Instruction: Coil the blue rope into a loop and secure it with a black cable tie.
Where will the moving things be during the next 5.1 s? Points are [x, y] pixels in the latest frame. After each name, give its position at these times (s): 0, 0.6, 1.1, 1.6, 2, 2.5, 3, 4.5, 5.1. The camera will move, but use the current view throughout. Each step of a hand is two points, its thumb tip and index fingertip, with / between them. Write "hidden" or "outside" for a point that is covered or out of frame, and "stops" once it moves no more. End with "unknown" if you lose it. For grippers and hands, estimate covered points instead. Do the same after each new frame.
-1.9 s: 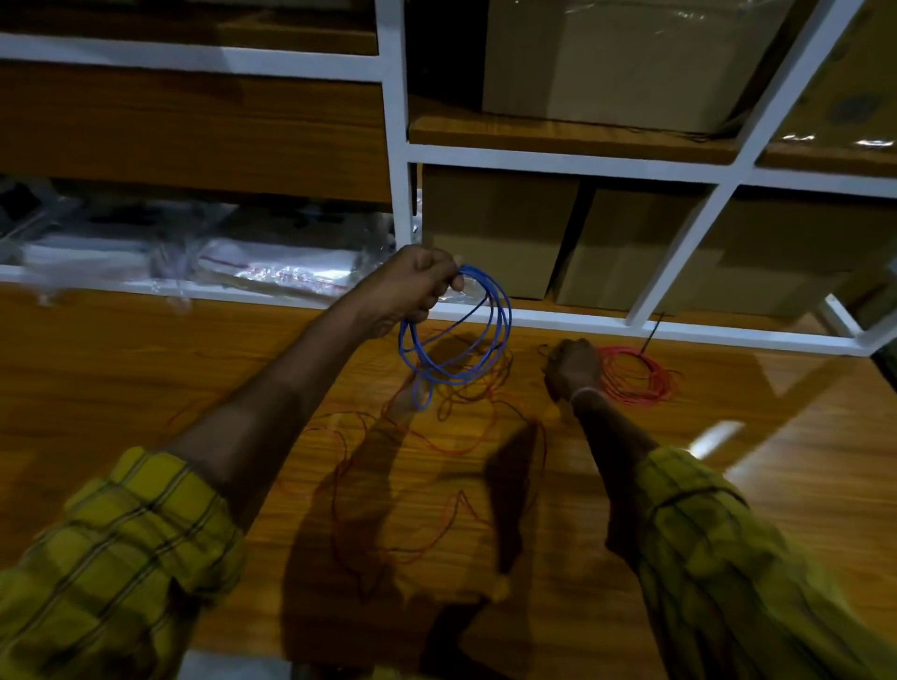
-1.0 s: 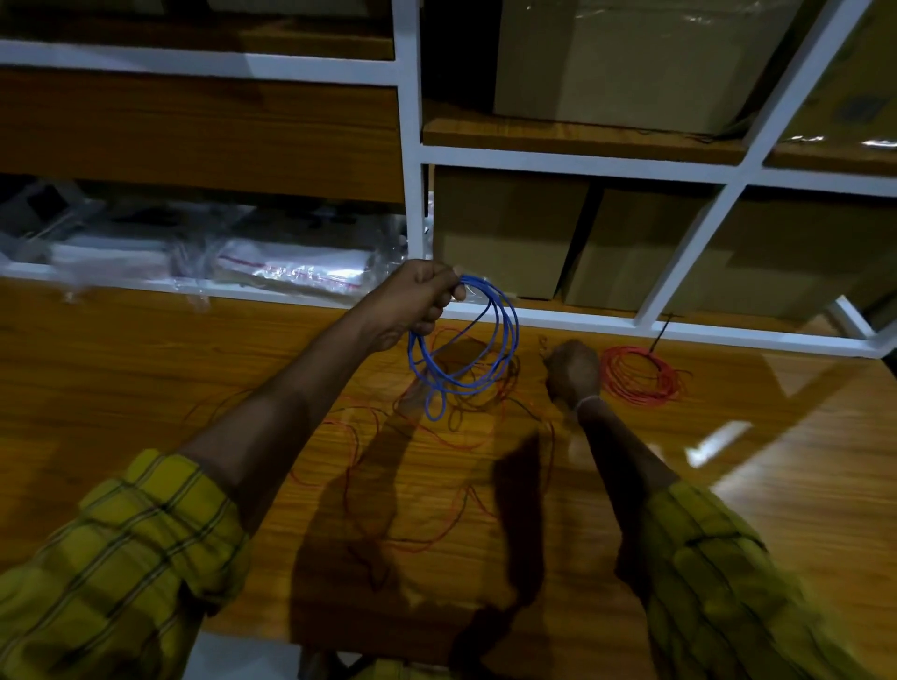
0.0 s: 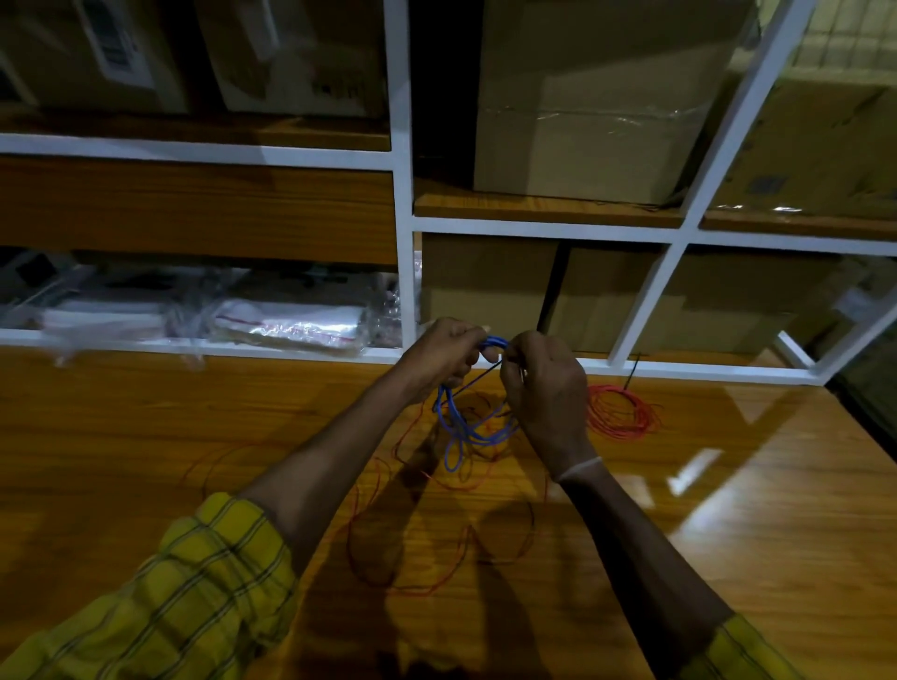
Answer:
blue rope: [474, 397] [478, 392] [483, 385] [489, 389] [500, 381] [501, 377] [502, 377] [513, 368] [515, 370]
black cable tie: [499, 359] [505, 334] [505, 341] [506, 317] [528, 333] [524, 330] [527, 328] [533, 314] [540, 328]
left hand: [484, 326]/[492, 355] [491, 323]/[492, 336] [487, 318]/[491, 330] [496, 319]/[490, 336] [499, 312]/[501, 330] [506, 303]/[512, 318] [509, 304]/[518, 320] [518, 299]/[525, 314] [524, 296]/[517, 307]
right hand: [516, 359]/[518, 360] [511, 352]/[521, 353] [516, 362]/[518, 353] [520, 353]/[527, 343] [539, 324]/[566, 309] [534, 331]/[537, 326] [539, 333]/[539, 334] [550, 323]/[559, 311] [546, 337]/[545, 337]

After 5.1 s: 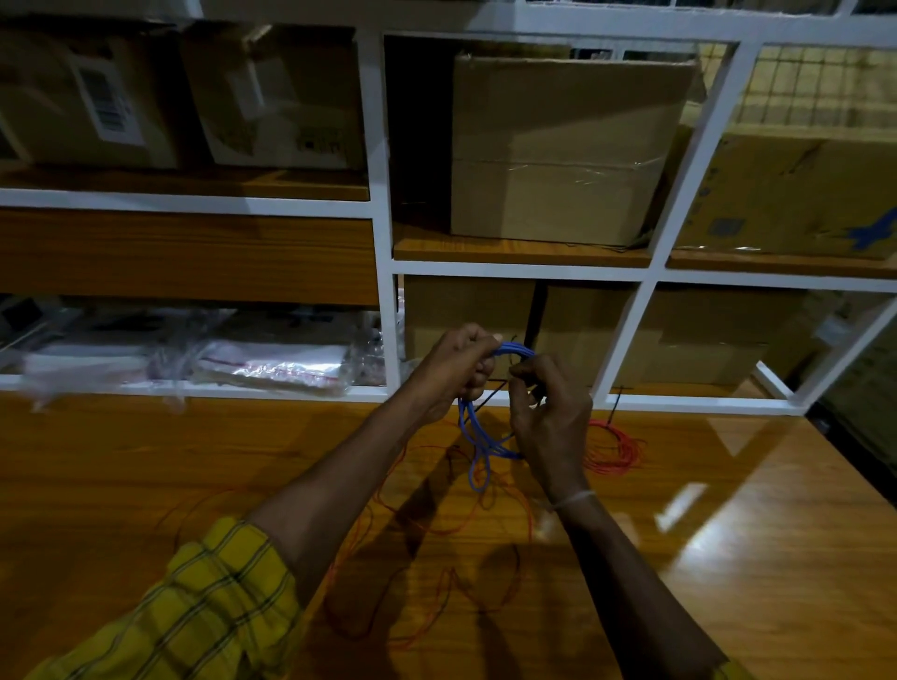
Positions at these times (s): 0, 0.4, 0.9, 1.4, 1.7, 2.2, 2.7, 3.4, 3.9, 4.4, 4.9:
blue rope: [491, 409] [486, 419] [491, 416] [500, 416] [499, 421] [500, 428] [506, 434] [498, 444] [491, 438] [485, 434] [482, 425]
black cable tie: [513, 367] [501, 347] [512, 350] [510, 347] [509, 354] [511, 360] [509, 360] [506, 370] [511, 370] stops
left hand: [498, 337]/[491, 347] [492, 345]/[503, 357] [494, 344]/[499, 353] [497, 344]/[500, 353] [500, 346]/[497, 359] [500, 353]/[498, 361] [504, 356]/[503, 358] [499, 370]/[498, 373] [500, 365]/[498, 372] [505, 367]/[501, 373] [509, 371]/[509, 376]
right hand: [519, 377]/[518, 377] [513, 372]/[511, 374] [528, 348]/[532, 348] [523, 361]/[526, 356] [523, 368]/[522, 360] [532, 369]/[529, 360] [522, 373]/[519, 364] [514, 382]/[515, 384] [518, 383]/[514, 383] [519, 379]/[514, 378] [524, 374]/[557, 364]

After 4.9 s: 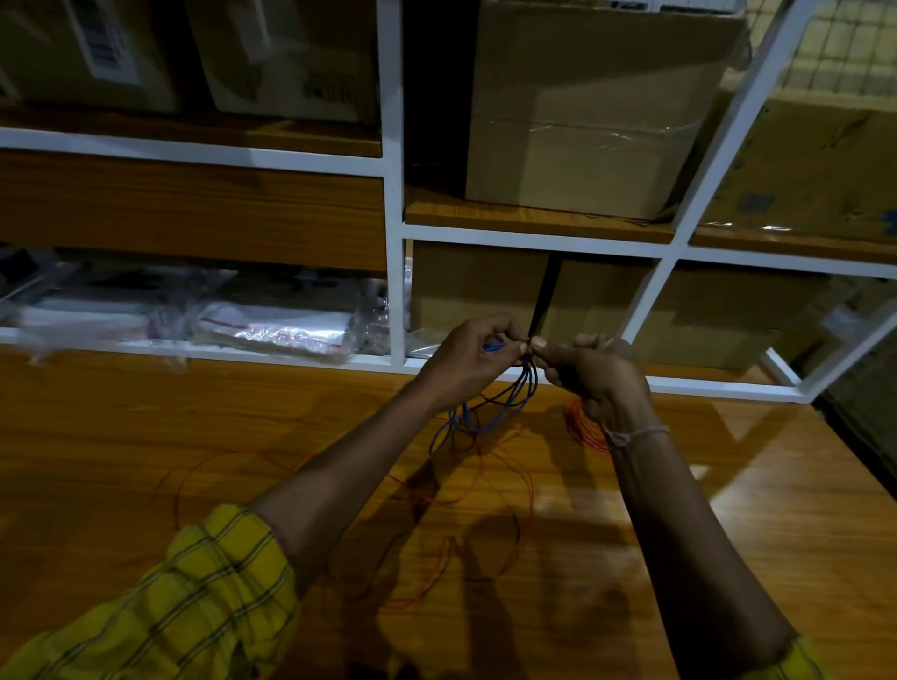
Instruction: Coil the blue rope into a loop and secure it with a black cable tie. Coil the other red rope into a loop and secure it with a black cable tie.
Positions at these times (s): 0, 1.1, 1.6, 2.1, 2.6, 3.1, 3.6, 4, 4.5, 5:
blue rope: [491, 398] [490, 405] [499, 405] [532, 397] [578, 440] [542, 416] [538, 417] stops
red rope: [429, 524] [429, 524] [429, 524] [429, 524] [429, 524] [429, 524] [429, 524] [406, 506] [346, 500] [282, 523]
black cable tie: [528, 348] [518, 335] [525, 339] [524, 325] [562, 387] [542, 378] stops
left hand: [522, 344]/[521, 350] [499, 330]/[502, 338] [510, 346]/[505, 349] [510, 344]/[510, 345] [541, 405]/[540, 396] [537, 420]/[528, 400] [513, 408]/[519, 395] [422, 400]/[431, 398] [372, 456]/[373, 449] [330, 448]/[328, 448]
right hand: [537, 348]/[572, 339] [535, 320]/[533, 329] [545, 321]/[538, 331] [558, 400]/[558, 404] [613, 464]/[629, 445] unknown

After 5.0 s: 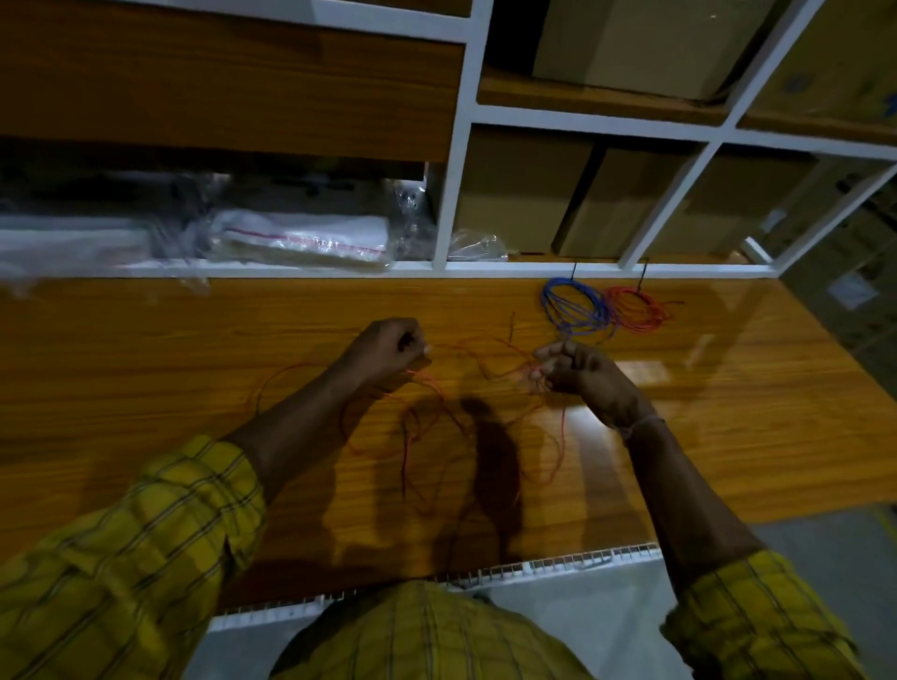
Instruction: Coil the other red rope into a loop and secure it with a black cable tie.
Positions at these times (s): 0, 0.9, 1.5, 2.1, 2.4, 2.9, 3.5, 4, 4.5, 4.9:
red rope: [448, 407] [455, 397] [433, 392] [385, 425] [408, 430] [387, 411] [403, 430] [420, 414] [406, 387] [355, 250]
left hand: [425, 348]/[420, 349] [453, 330]/[454, 301] [389, 205]/[396, 211] [382, 245]/[402, 254] [424, 310]/[429, 341] [329, 219]/[322, 220] [366, 222]/[385, 239] [461, 311]/[457, 333] [440, 291]/[430, 314] [324, 206]/[308, 207]
right hand: [548, 374]/[538, 360] [527, 345]/[522, 355] [516, 301]/[520, 315] [442, 363]/[433, 371] [452, 318]/[460, 341] [498, 369]/[511, 382] [488, 402]/[484, 407] [498, 337]/[496, 357] [557, 304]/[549, 334] [586, 343]/[584, 375]

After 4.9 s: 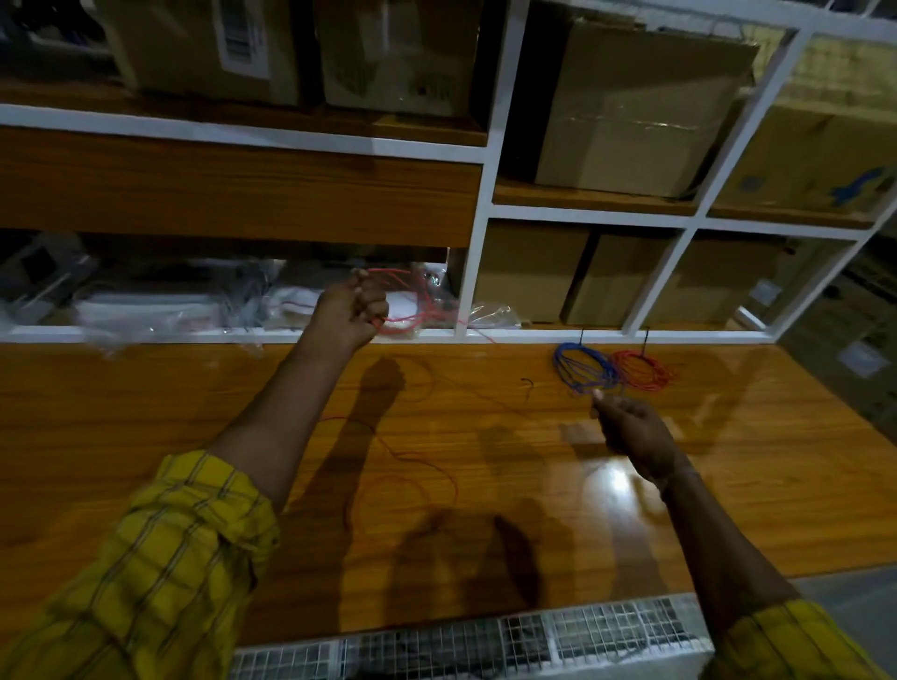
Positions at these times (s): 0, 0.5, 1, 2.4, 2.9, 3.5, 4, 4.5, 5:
red rope: [409, 306] [439, 321] [456, 398] [434, 369] [410, 342] [463, 401] [420, 330] [452, 341] [465, 373]
left hand: [375, 280]/[364, 280] [460, 315]/[468, 333] [472, 347]/[464, 367] [435, 316]/[430, 338] [383, 311]/[393, 320] [480, 363]/[476, 385] [379, 294]/[383, 306] [450, 312]/[462, 316] [466, 318]/[462, 342]
right hand: [593, 389]/[595, 420] [497, 394]/[494, 406] [542, 365]/[557, 384] [549, 349]/[560, 374] [543, 415]/[548, 424] [517, 356]/[525, 373] [592, 400]/[592, 415] [490, 393]/[488, 408] [571, 350]/[569, 370]

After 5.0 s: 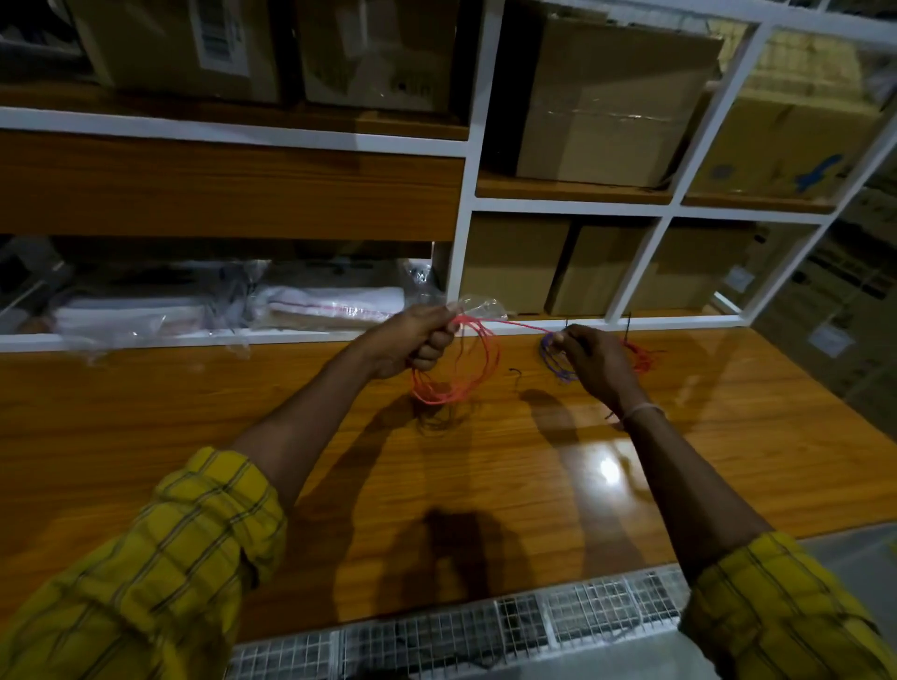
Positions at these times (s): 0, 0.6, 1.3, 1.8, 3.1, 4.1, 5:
red rope: [455, 360] [467, 324] [487, 375] [482, 386] [505, 362] [480, 367] [506, 358]
left hand: [454, 306]/[452, 330] [437, 279]/[447, 298] [495, 319]/[502, 345] [501, 319]/[486, 350] [479, 314]/[481, 335] [458, 331]/[466, 342] [491, 327]/[496, 343]
right hand: [558, 335]/[556, 354] [509, 416]/[505, 418] [505, 326]/[523, 341] [502, 379]/[497, 337] [542, 350]/[532, 364] [516, 381]/[524, 386] [530, 370]/[533, 373]

